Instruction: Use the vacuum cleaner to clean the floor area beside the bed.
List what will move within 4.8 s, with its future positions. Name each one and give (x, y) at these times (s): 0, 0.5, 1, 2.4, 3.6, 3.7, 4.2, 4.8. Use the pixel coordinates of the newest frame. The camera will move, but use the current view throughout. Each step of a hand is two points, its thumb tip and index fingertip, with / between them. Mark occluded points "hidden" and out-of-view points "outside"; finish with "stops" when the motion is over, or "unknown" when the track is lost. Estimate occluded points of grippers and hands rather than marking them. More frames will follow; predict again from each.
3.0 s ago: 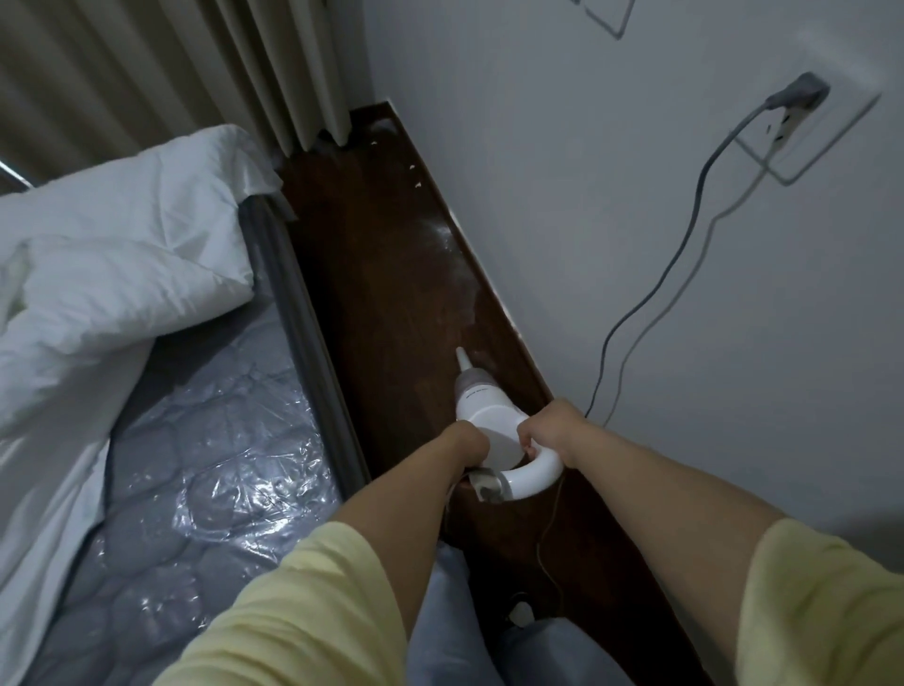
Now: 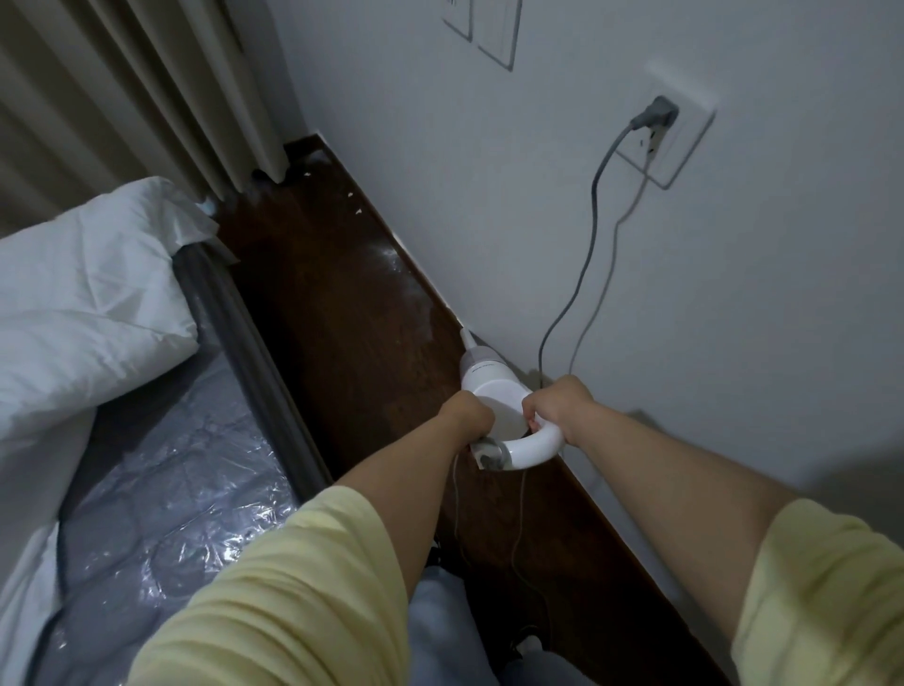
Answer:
white corded vacuum cleaner: (500, 396) (531, 429) (565, 464) (451, 315) (508, 452) (476, 441) (410, 389) (422, 314)
right hand: (527, 420)/(531, 410) (564, 459)/(565, 440) (602, 494)/(600, 477) (476, 333)/(477, 331) (542, 479)/(547, 466) (507, 467)/(512, 454) (436, 410)/(445, 400) (443, 329)/(449, 328)

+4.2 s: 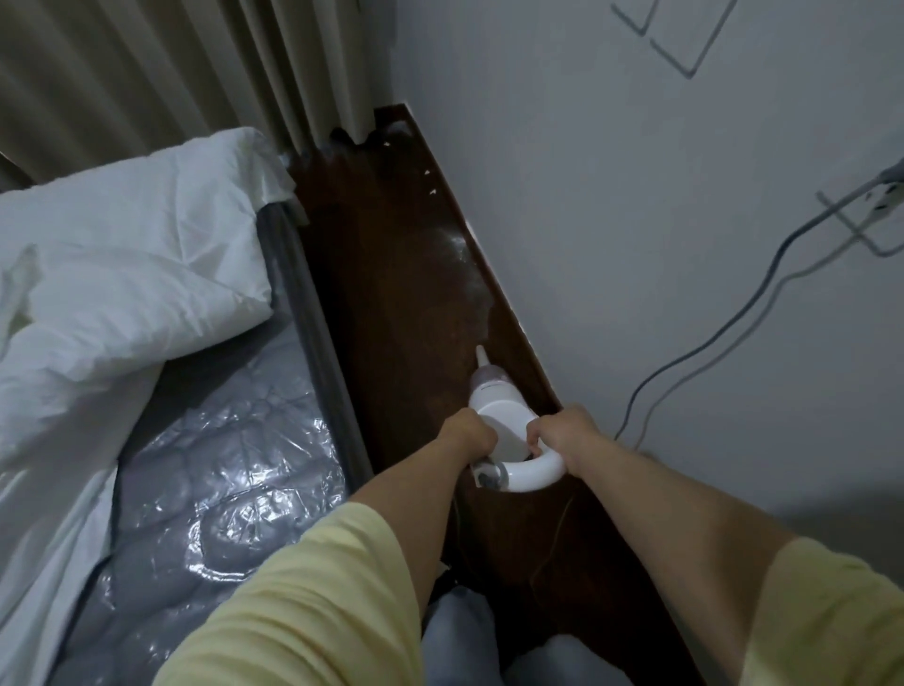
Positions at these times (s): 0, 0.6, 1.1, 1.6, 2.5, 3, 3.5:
white corded vacuum cleaner: (503, 414) (523, 332) (498, 280) (467, 246) (464, 224) (504, 238) (477, 250)
left hand: (483, 431)/(472, 426) (507, 345)/(493, 346) (489, 291)/(477, 297) (443, 244)/(440, 256) (450, 238)/(448, 245) (494, 255)/(488, 263) (468, 264)/(459, 267)
right hand: (530, 445)/(537, 433) (545, 354)/(548, 352) (521, 301)/(524, 302) (493, 265)/(491, 258) (486, 242)/(485, 240) (526, 256)/(530, 256) (502, 265)/(503, 269)

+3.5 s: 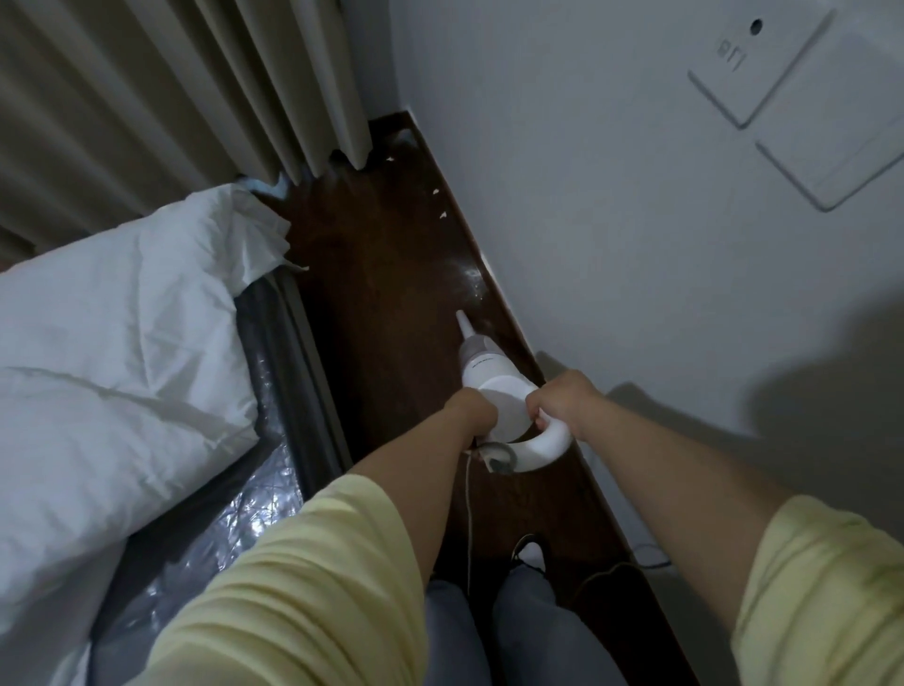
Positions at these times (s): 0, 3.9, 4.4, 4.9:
white corded vacuum cleaner: (499, 390) (512, 279) (500, 272) (484, 255)
right hand: (531, 418)/(532, 411) (542, 301)/(547, 296) (530, 291)/(534, 288) (512, 276)/(519, 276)

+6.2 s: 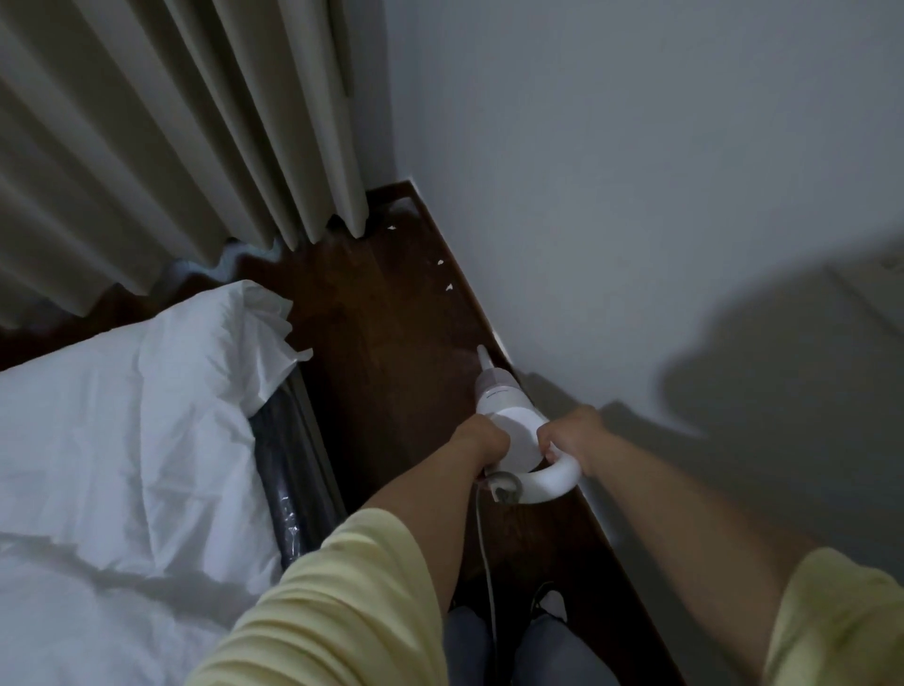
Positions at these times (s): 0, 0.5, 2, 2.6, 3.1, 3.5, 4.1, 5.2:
white corded vacuum cleaner: (510, 421) (483, 425) (512, 458) (545, 516) (490, 474) (549, 546) (557, 539) (531, 448)
left hand: (497, 439)/(482, 429) (471, 444)/(458, 436) (499, 482)/(485, 470) (535, 540)/(515, 525) (474, 496)/(459, 484) (540, 580)/(521, 562) (542, 572)/(520, 547) (508, 464)/(491, 446)
right hand: (541, 454)/(544, 446) (514, 458)/(516, 445) (545, 490)/(547, 484) (583, 558)/(580, 543) (523, 508)/(523, 498) (589, 592)/(585, 565) (597, 577)/(593, 552) (557, 485)/(559, 476)

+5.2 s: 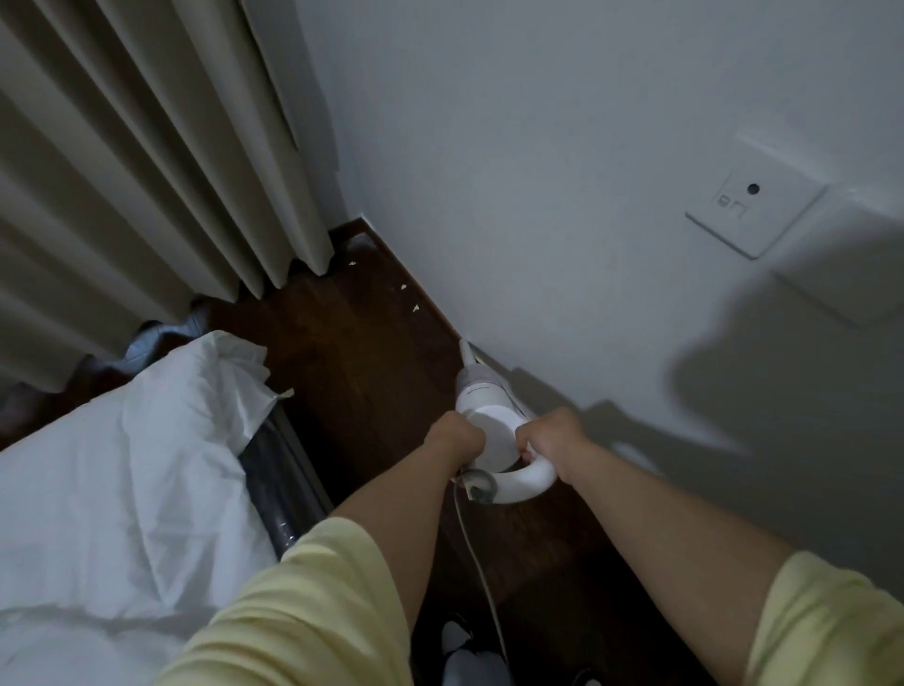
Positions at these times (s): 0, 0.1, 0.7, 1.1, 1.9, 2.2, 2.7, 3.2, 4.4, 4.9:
white corded vacuum cleaner: (493, 420) (496, 423) (541, 453) (561, 468) (624, 539) (648, 570) (681, 621) (619, 584) (445, 362) (453, 364)
left hand: (474, 436)/(459, 427) (476, 440)/(461, 431) (524, 477)/(506, 464) (545, 492)/(524, 476) (608, 568)/(578, 543) (633, 604)/(599, 573) (667, 658)/(626, 617) (604, 622)/(577, 590) (427, 378)/(418, 371) (435, 376)/(427, 371)
right hand: (521, 447)/(523, 440) (523, 452)/(527, 443) (576, 486)/(574, 476) (599, 504)/(596, 492) (670, 587)/(657, 566) (698, 618)/(685, 592) (737, 676)/(718, 643) (670, 634)/(661, 599) (470, 386)/(480, 378) (480, 394)/(488, 385)

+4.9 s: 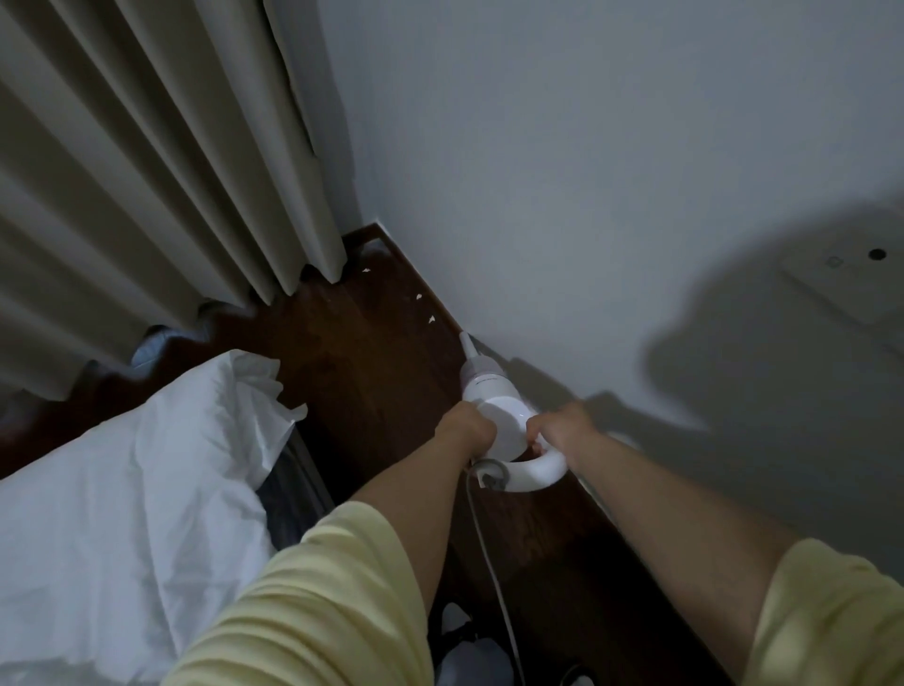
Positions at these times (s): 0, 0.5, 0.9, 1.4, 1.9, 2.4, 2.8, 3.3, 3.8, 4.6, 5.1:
white corded vacuum cleaner: (499, 410) (543, 443) (596, 493) (643, 541) (621, 514) (460, 387) (425, 320) (427, 258) (406, 263) (425, 289) (436, 328)
left hand: (482, 427)/(469, 416) (528, 465)/(510, 450) (585, 519)/(559, 498) (636, 568)/(603, 541) (613, 540)/(584, 518) (445, 404)/(431, 394) (415, 343)/(401, 334) (420, 273)/(407, 273) (392, 272)/(386, 274) (412, 301)/(405, 303) (420, 340)/(412, 338)
right hand: (530, 446)/(534, 432) (578, 479)/(576, 470) (639, 535)/(633, 521) (693, 589)/(681, 561) (671, 553)/(667, 537) (496, 410)/(498, 396) (455, 339)/(458, 332) (457, 271)/(457, 268) (426, 277)/(432, 282) (447, 305)/(450, 307) (455, 344)/(459, 343)

